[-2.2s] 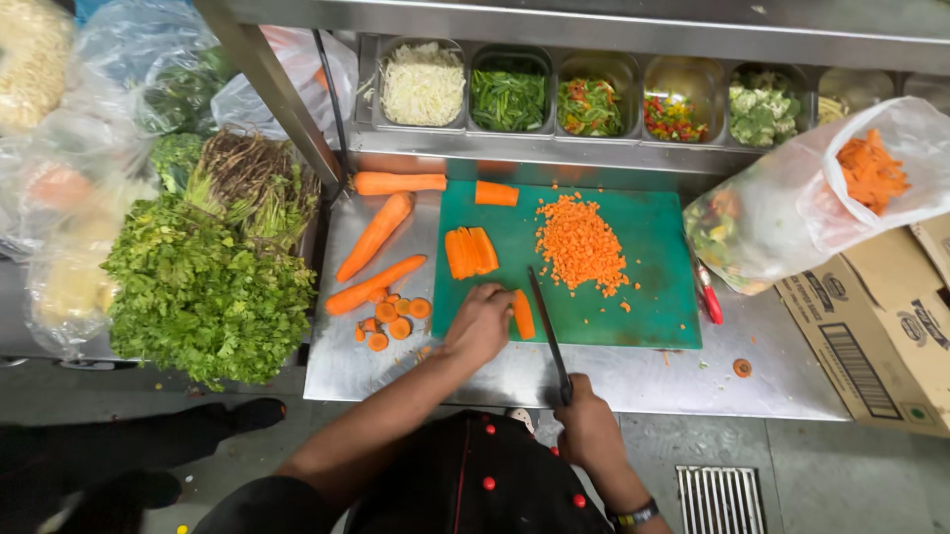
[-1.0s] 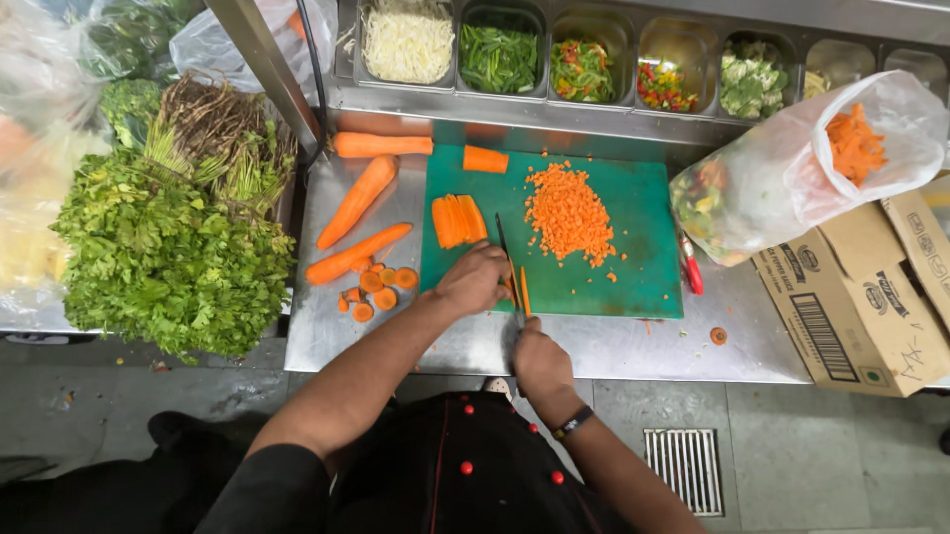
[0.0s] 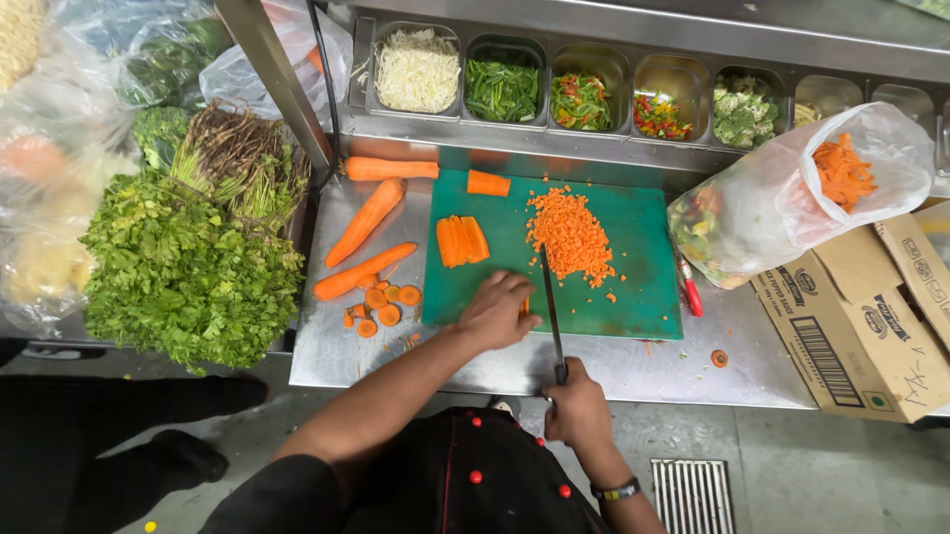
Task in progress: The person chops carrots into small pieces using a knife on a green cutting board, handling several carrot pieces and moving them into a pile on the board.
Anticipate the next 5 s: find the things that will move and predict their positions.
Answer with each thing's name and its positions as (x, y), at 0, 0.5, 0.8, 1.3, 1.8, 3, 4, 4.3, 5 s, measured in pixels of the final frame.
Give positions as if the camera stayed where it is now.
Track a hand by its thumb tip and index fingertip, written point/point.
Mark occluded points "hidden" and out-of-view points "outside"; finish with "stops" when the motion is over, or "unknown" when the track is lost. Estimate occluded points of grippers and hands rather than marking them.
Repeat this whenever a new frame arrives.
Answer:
black-handled knife: (554, 319) (533, 343) (542, 337) (536, 327) (522, 328) (520, 325) (521, 336) (512, 314) (510, 310)
carrot slab: (524, 307) (542, 298) stops
carrot slab cut into sticks: (475, 239) (484, 246) (493, 265) (507, 297) (503, 300) (509, 311) stops
left hand: (536, 321)/(533, 286) (465, 261)/(483, 241) (487, 246)/(485, 237) (507, 290)/(496, 271) (509, 322)/(497, 271) (501, 336)/(506, 299) (500, 317)/(502, 314) stops
right hand: (557, 410)/(544, 393) (553, 425)/(543, 416) (558, 425)/(546, 412) (552, 416)/(543, 404) (541, 415)/(536, 407) (528, 396)/(536, 376) (547, 417)/(551, 396) (531, 402)/(536, 368) (531, 416)/(535, 365)

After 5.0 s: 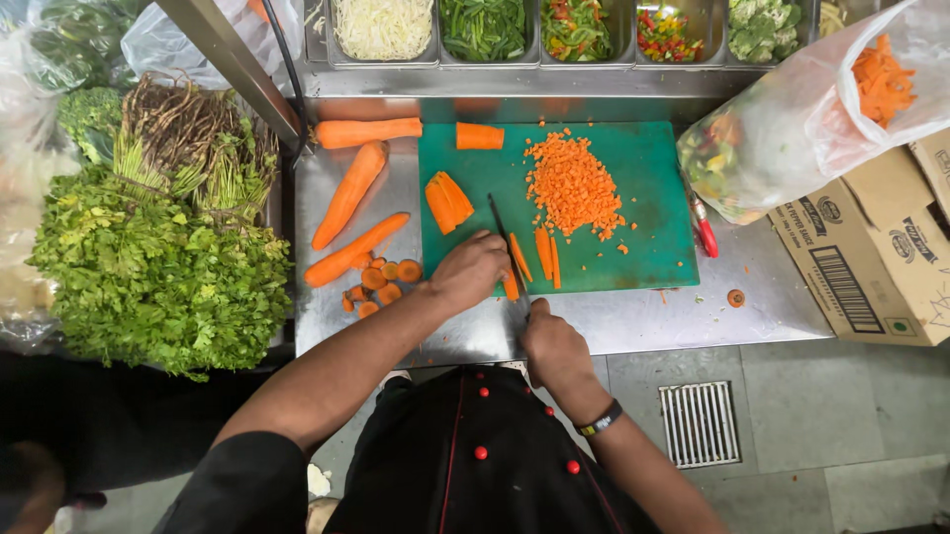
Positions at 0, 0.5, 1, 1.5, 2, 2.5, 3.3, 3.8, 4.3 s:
black-handled knife: (514, 267) (517, 259) (506, 266) (551, 267) (607, 289) (551, 285) (537, 253) (536, 267) (535, 277)
carrot slab cut into sticks: (511, 276) (510, 272) (516, 267) (519, 257) (553, 234) (526, 244) (524, 252) (526, 254) (530, 257)
left hand: (502, 275)/(511, 271) (501, 273)/(503, 272) (499, 272)/(502, 272) (527, 276)/(492, 233) (546, 266)/(563, 238) (527, 270)/(524, 216) (517, 268)/(514, 255) stops
right hand: (541, 376)/(542, 324) (532, 351)/(541, 312) (523, 327)/(535, 305) (552, 320)/(538, 293) (597, 359)/(588, 350) (557, 366)/(572, 343) (563, 323)/(569, 285) (563, 364)/(562, 314) (558, 384)/(562, 328)

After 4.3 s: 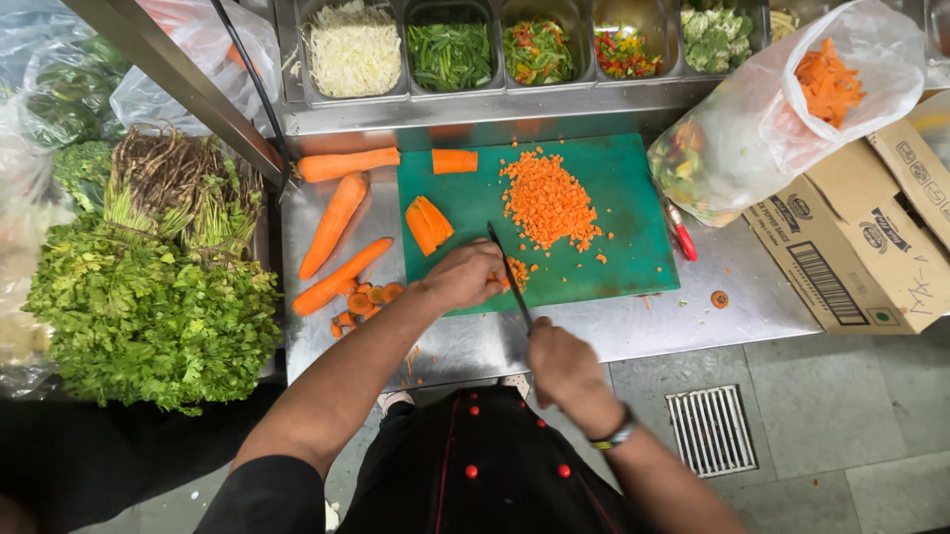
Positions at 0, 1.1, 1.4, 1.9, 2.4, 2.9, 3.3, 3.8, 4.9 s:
black-handled knife: (518, 294) (501, 275) (499, 271) (502, 284) (501, 289) (488, 270) (497, 291) (491, 287) (484, 283)
carrot slab cut into sticks: (511, 274) (494, 283) (499, 280) (497, 286) (492, 286) (487, 280) (488, 281) (482, 283) hidden
left hand: (501, 290)/(499, 280) (494, 297)/(492, 287) (496, 301)/(495, 286) (488, 298)/(485, 288) (486, 296)/(483, 289) (479, 293)/(475, 291) (482, 297)/(479, 291) (476, 289)/(471, 284) (472, 290)/(471, 289)
right hand: (549, 397)/(549, 341) (525, 360)/(525, 315) (515, 340)/(523, 318) (520, 345)/(525, 326) (531, 400)/(533, 340) (523, 362)/(517, 316) (528, 399)/(529, 344) (517, 389)/(517, 333) (498, 343)/(507, 329)

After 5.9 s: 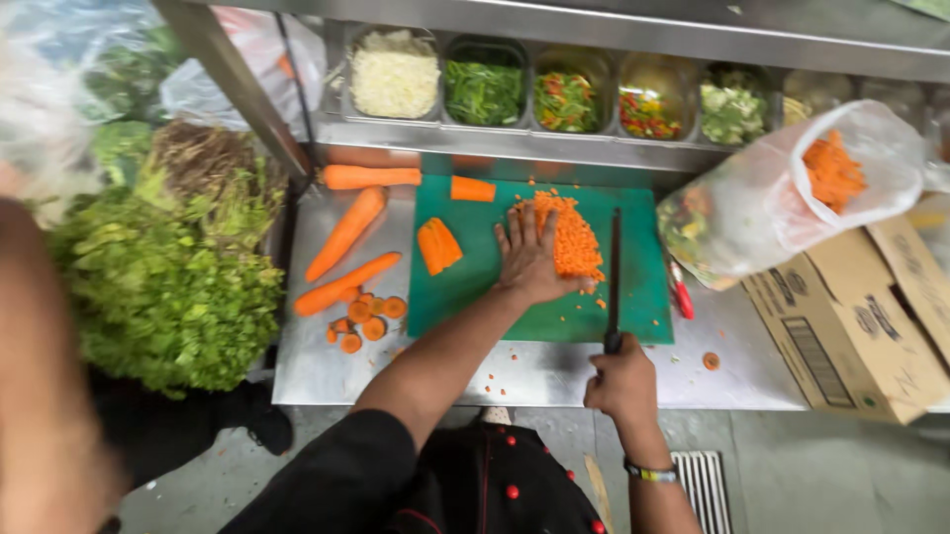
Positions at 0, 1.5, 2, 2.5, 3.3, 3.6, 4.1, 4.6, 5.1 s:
black-handled knife: (615, 294) (526, 315) (524, 317) (507, 321) (501, 330) (502, 331) (503, 332) (498, 318) (494, 313)
stack of carrot slabs: (441, 245) (437, 250) (472, 227) (478, 294) (480, 306) stops
left hand: (586, 283)/(546, 208) (418, 242)/(438, 241) (466, 221)/(455, 185) (481, 299)/(462, 262) (482, 310)/(477, 271) (493, 339)/(480, 276) (487, 325)/(484, 282) (479, 322)/(485, 296) (478, 322)/(483, 297)
right hand: (597, 379)/(592, 361) (538, 404)/(526, 390) (538, 405)/(527, 395) (525, 419)/(511, 403) (517, 414)/(515, 402) (516, 416)/(512, 390) (515, 410)/(522, 375) (533, 435)/(527, 406) (519, 413)/(523, 366)

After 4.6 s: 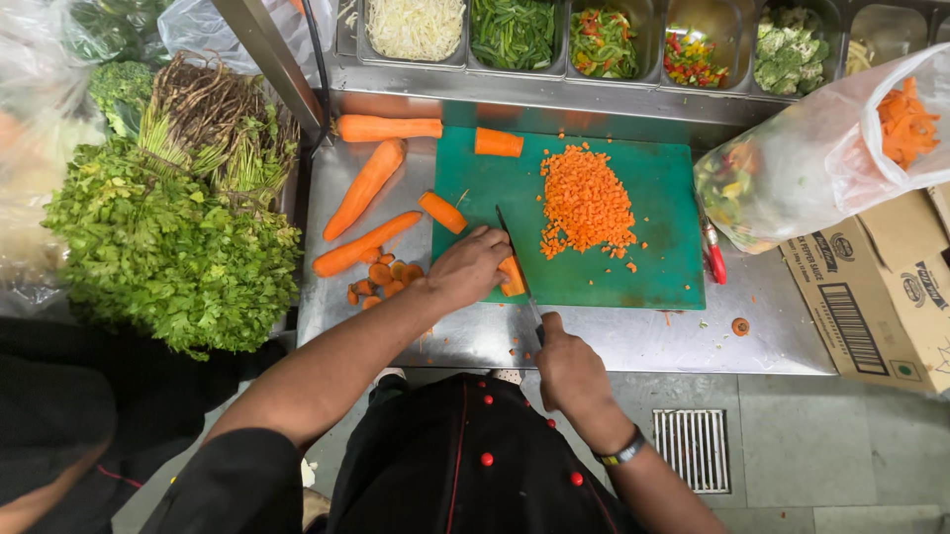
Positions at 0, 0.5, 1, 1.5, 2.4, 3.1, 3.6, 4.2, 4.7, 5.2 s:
black-handled knife: (524, 279) (519, 273) (513, 266) (519, 278) (507, 265) (505, 265) (571, 261) (552, 286) (550, 278) (536, 275)
stack of carrot slabs: (511, 274) (512, 270) (514, 262) (517, 265) (519, 261) (522, 265) (524, 256) (526, 264) stops
left hand: (504, 282)/(512, 255) (503, 282)/(509, 256) (500, 282)/(506, 255) (504, 282)/(506, 259) (501, 273)/(500, 263) (498, 264)/(499, 260) (550, 280)/(521, 235) (520, 285)/(535, 240) (525, 289)/(521, 239) (515, 277)/(513, 267)
right hand: (556, 399)/(551, 371) (541, 377)/(548, 329) (524, 343)/(538, 318) (534, 349)/(548, 324) (521, 341)/(534, 314) (528, 333)/(532, 315) (554, 332)/(553, 299) (566, 386)/(555, 369) (561, 388)/(563, 360) (548, 375)/(557, 326)

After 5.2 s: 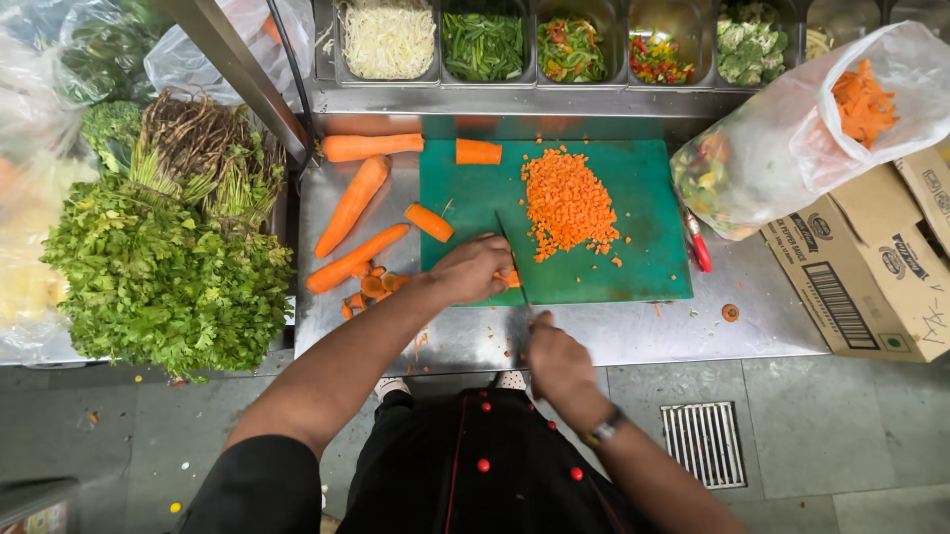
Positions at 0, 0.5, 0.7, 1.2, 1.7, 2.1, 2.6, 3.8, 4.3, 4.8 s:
black-handled knife: (520, 282) (524, 288) (511, 272) (510, 277) (516, 282) (508, 283) (505, 271) (505, 268) (489, 268) (485, 267)
stack of carrot slabs: (508, 276) (505, 278) (504, 275) (505, 279) (498, 280) (496, 281) (486, 279) stops
left hand: (501, 286)/(498, 276) (499, 289)/(499, 279) (501, 290)/(499, 281) (503, 293)/(501, 282) (495, 292)/(492, 278) (495, 294)/(494, 280) (492, 298)/(490, 279) (485, 298)/(485, 277) (482, 293)/(481, 283) (484, 295)/(480, 284)
right hand: (538, 379)/(544, 330) (556, 397)/(556, 347) (531, 366)/(531, 323) (514, 340)/(529, 323) (547, 388)/(538, 338) (523, 356)/(531, 328) (527, 360)/(521, 329) (518, 363)/(522, 319) (511, 331)/(514, 312) (499, 327)/(508, 315)

